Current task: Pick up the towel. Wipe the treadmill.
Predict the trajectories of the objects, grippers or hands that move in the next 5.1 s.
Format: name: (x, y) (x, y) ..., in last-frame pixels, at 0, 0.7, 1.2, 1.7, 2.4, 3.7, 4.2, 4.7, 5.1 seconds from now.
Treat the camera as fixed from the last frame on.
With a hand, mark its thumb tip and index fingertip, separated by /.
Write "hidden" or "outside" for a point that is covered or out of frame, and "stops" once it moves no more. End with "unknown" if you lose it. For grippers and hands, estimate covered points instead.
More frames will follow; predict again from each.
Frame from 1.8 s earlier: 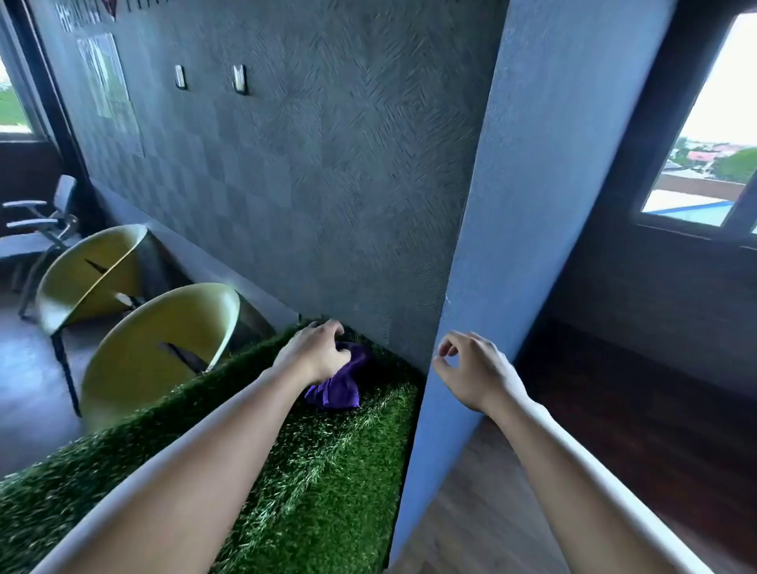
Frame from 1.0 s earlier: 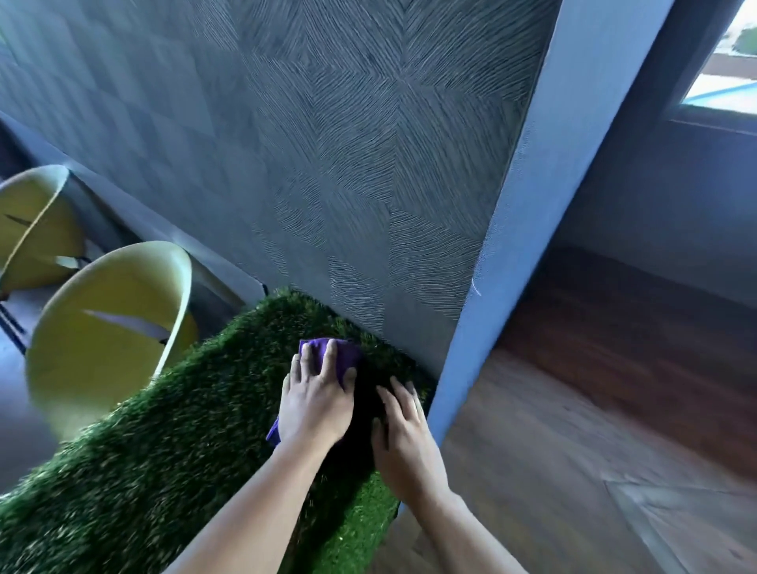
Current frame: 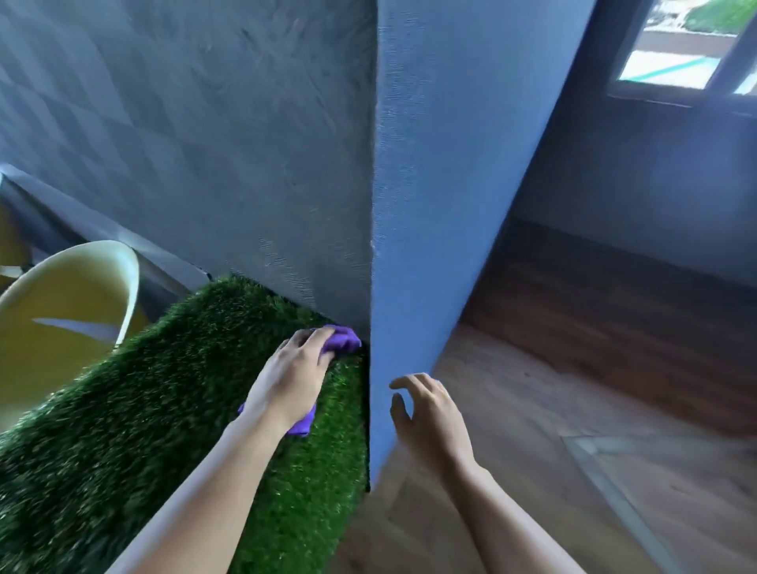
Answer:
purple towel: (335, 343) outside outside outside outside outside outside outside outside
left hand: (330, 348)/(340, 328) outside outside outside outside outside outside outside outside
right hand: (397, 397)/(390, 386) outside outside outside outside outside outside outside outside

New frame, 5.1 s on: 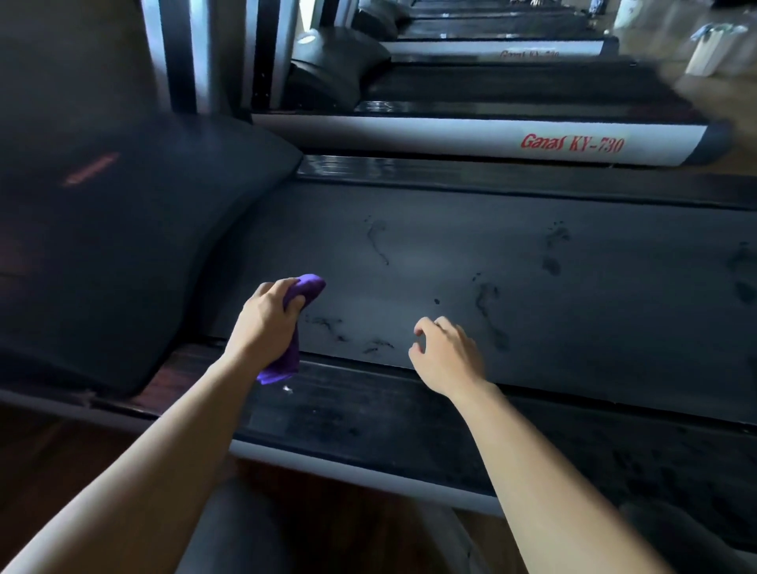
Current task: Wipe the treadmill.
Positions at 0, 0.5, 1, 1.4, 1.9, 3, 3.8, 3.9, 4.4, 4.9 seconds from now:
purple towel: (300, 293) (254, 289) (261, 292) (312, 280) (247, 284) (295, 269) (305, 294) (336, 296) (345, 301) (399, 301)
left hand: (298, 300)/(296, 282) (252, 291)/(252, 280) (272, 308)/(268, 285) (323, 295)/(319, 279) (254, 300)/(249, 283) (305, 283)/(302, 264) (320, 309)/(314, 286) (348, 314)/(345, 290) (350, 318)/(353, 297) (404, 319)/(407, 299)
right hand: (416, 340)/(419, 333) (391, 344)/(401, 321) (400, 361)/(410, 337) (403, 365)/(411, 337) (401, 362)/(409, 337) (402, 363)/(410, 338) (433, 360)/(444, 334) stops

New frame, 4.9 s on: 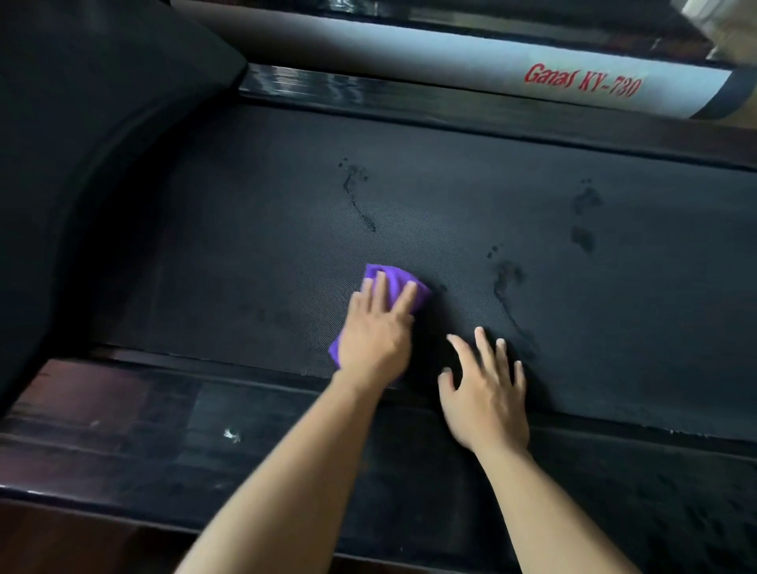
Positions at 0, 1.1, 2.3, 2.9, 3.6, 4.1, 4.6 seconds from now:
purple towel: (394, 288) (368, 305) (279, 252) (282, 264) (317, 281) (399, 292) (247, 265)
left hand: (402, 315)/(404, 284) (372, 337)/(380, 303) (298, 271)/(289, 244) (289, 288)/(288, 260) (325, 314)/(326, 285) (404, 329)/(409, 297) (258, 296)/(255, 265)
right hand: (448, 375)/(456, 338) (451, 377)/(458, 341) (452, 375)/(457, 339) (452, 374)/(456, 340) (452, 373)/(455, 340) (451, 375)/(455, 340) (402, 341)/(416, 311)

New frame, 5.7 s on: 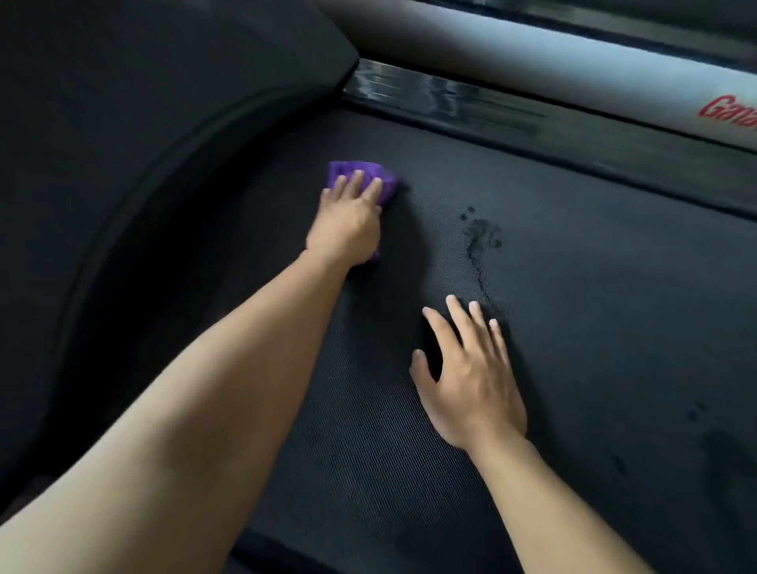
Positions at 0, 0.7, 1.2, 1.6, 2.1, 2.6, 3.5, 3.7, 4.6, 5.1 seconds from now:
purple towel: (361, 180) (301, 170) (265, 246) (355, 229) (260, 211) (316, 269) (508, 252) (460, 283) (507, 275) (512, 223)
left hand: (374, 209)/(373, 181) (314, 196)/(310, 169) (273, 280)/(274, 248) (364, 269)/(366, 231) (274, 241)/(271, 207) (323, 310)/(329, 272) (519, 295)/(524, 256) (462, 331)/(468, 290) (520, 315)/(519, 272) (527, 258)/(524, 221)
right hand: (421, 352)/(431, 308) (422, 352)/(430, 311) (421, 352)/(430, 312) (422, 352)/(430, 311) (421, 352)/(431, 310) (423, 354)/(432, 316) (559, 326)/(573, 293) stops

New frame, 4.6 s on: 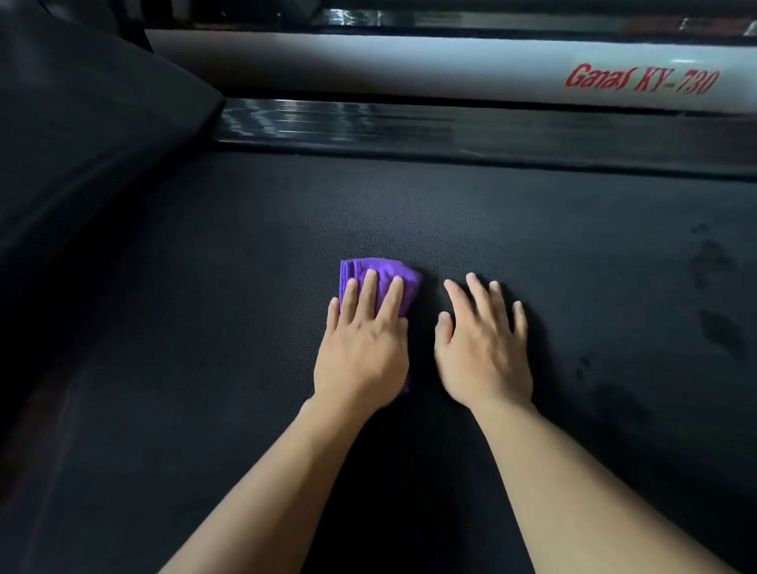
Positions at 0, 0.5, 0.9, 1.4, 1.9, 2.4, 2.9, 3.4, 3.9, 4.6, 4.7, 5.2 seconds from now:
purple towel: (378, 282) (382, 228) (351, 279) (392, 262) (319, 208) (250, 264) (210, 168) (286, 217) (265, 162) (183, 192) (238, 195) (185, 234)
left hand: (399, 318)/(392, 276) (402, 259)/(394, 223) (368, 316)/(364, 274) (396, 303)/(405, 264) (335, 237)/(331, 206) (256, 297)/(263, 261) (227, 184)/(219, 161) (280, 247)/(300, 220) (277, 184)/(275, 158) (202, 214)/(192, 187) (253, 220)/(248, 191) (201, 258)/(196, 225)
right hand: (447, 317)/(454, 282) (447, 316)/(453, 281) (447, 313)/(453, 280) (447, 316)/(454, 284) (447, 314)/(453, 282) (429, 302)/(445, 285) (359, 270)/(371, 239) stops

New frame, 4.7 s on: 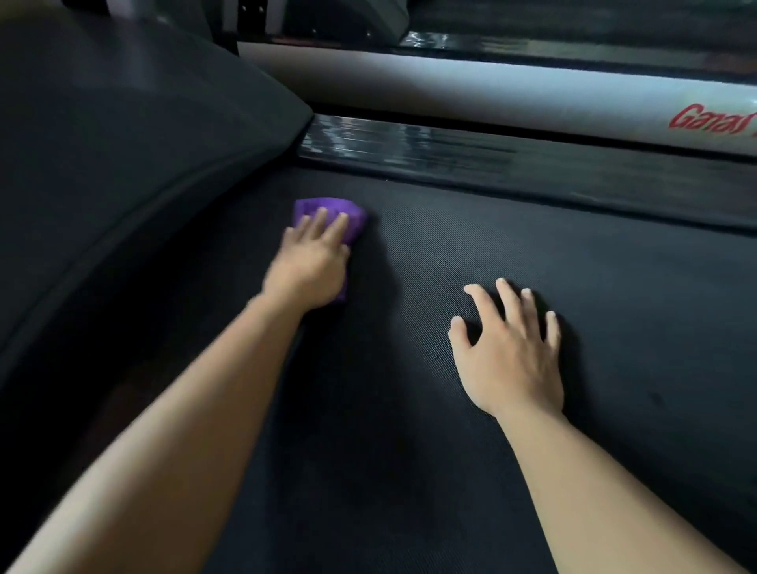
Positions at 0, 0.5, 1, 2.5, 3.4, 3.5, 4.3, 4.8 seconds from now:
purple towel: (328, 219) (273, 257) (393, 262) (438, 197) (476, 208) (536, 234) (547, 283) (424, 289)
left hand: (341, 248)/(338, 215) (286, 285)/(283, 248) (409, 295)/(406, 255) (459, 218)/(450, 190) (496, 235)/(489, 203) (550, 266)/(550, 231) (562, 323)/(558, 281) (447, 328)/(438, 285)
right hand: (457, 321)/(473, 286) (458, 320)/(473, 286) (516, 320)/(508, 299) (646, 377)/(648, 342) (644, 375)/(649, 339) (644, 376)/(649, 340) (639, 375)/(649, 339) (689, 482)/(684, 435)

